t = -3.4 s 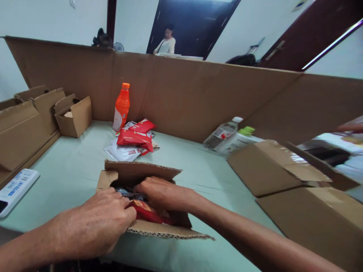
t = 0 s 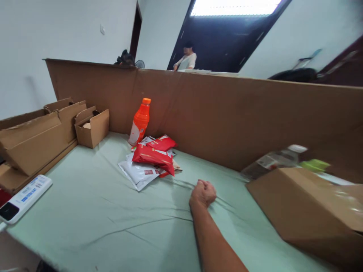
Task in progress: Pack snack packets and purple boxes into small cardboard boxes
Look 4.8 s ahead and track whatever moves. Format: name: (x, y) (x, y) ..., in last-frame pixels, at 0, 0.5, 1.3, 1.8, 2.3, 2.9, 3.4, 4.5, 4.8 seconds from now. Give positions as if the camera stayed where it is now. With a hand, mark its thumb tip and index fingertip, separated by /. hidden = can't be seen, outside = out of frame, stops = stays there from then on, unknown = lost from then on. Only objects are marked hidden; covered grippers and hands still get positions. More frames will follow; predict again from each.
small brown cardboard box: (92, 128) (95, 127) (166, 243) (171, 254) (174, 270) (170, 259) (176, 248) hidden hidden
large red snack packet: (153, 158) (153, 158) (153, 158) (169, 142) (161, 174) (145, 241) (175, 260) stops
white Super Meal pouch: (138, 174) (138, 174) (138, 174) (138, 174) (138, 174) (138, 174) (138, 174) (161, 179) (221, 210)
right hand: (198, 176)/(205, 175) (197, 178)/(202, 178) (182, 167)/(188, 163) (174, 151)/(173, 147) unknown

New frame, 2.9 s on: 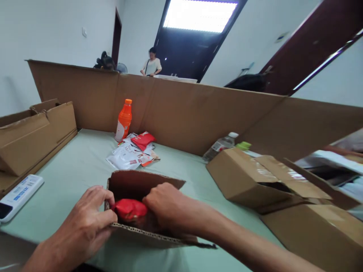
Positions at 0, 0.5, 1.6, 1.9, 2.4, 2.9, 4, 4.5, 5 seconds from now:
small brown cardboard box: (147, 212) (152, 206) (156, 220) (156, 220) (160, 218) (161, 212) (160, 215) (160, 223) (155, 220)
large red snack packet: (132, 211) (150, 212) stops
white Super Meal pouch: (125, 158) (125, 158) (133, 147) (162, 157) (141, 194) (140, 204) (147, 204) hidden hidden
white and brown meal pouch: hidden hidden hidden hidden (132, 154) (132, 154) (204, 127) (167, 165) (136, 196)
left hand: (105, 217)/(113, 226) (124, 232)/(128, 235) (118, 180)/(116, 165) (144, 185)/(144, 174) (129, 236)/(131, 242) (136, 225)/(145, 219) (132, 233)/(132, 223) (126, 232)/(126, 224) (125, 230)/(126, 223)
right hand: (154, 212)/(157, 216) (165, 162)/(156, 163) (181, 141)/(181, 136) (168, 198)/(158, 187) (166, 199)/(160, 206) (149, 220)/(143, 215) (206, 145)/(213, 153) unknown

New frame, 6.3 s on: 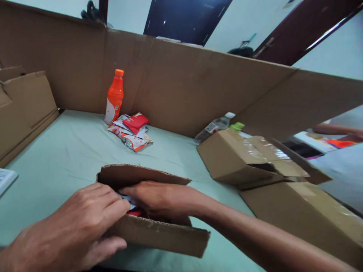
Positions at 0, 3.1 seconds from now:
cardboard box with torn edges: (10, 117) outside
left hand: (114, 235)/(126, 221) outside
right hand: (134, 214)/(121, 209) (146, 203)/(144, 189)

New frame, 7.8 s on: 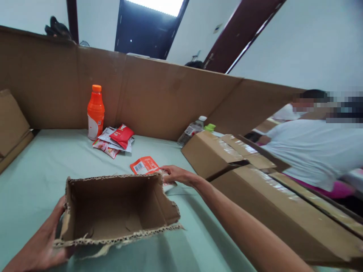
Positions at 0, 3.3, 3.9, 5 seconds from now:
cardboard box with torn edges: (116, 212) (134, 216) (137, 220) (134, 205)
red snack packet: (121, 136) (110, 193) (107, 203) (131, 202)
white and brown meal pouch: hidden (116, 146) (116, 146) (116, 133)
left hand: (75, 245)/(70, 193) (104, 227)/(104, 237) (95, 246)/(106, 233) (113, 229)/(120, 224)
right hand: (161, 181)/(156, 176) (132, 194)/(133, 197) (116, 203)/(117, 200) (122, 133)/(120, 134)

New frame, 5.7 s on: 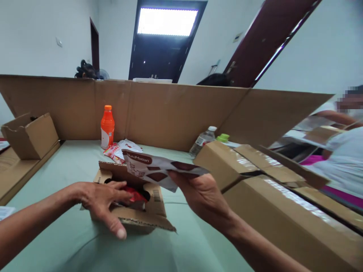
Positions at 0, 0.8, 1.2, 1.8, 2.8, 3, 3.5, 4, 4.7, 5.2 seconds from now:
cardboard box with torn edges: (132, 198) (131, 204) (130, 200) (127, 197) (121, 193) (122, 194) (193, 170) (196, 162) (200, 166) (200, 166)
white and brown meal pouch: (159, 170) (114, 185) (114, 186) (130, 187) hidden hidden hidden hidden hidden hidden
left hand: (120, 242)/(134, 198) (122, 249)/(131, 208) (126, 248)/(134, 207) (95, 196)/(101, 181) (95, 182)/(103, 177) (94, 179)/(102, 175) (114, 200)/(114, 186) (116, 209)/(120, 204) (116, 211)/(122, 205) (71, 164)/(69, 150)
right hand: (168, 170)/(155, 175) (127, 192)/(127, 189) (127, 196)/(123, 195) (160, 222)/(152, 194) (144, 220)/(128, 187) (143, 215)/(127, 187) (202, 176)/(199, 161) (201, 165)/(206, 158) (143, 176)/(146, 169) (142, 180)/(144, 174)

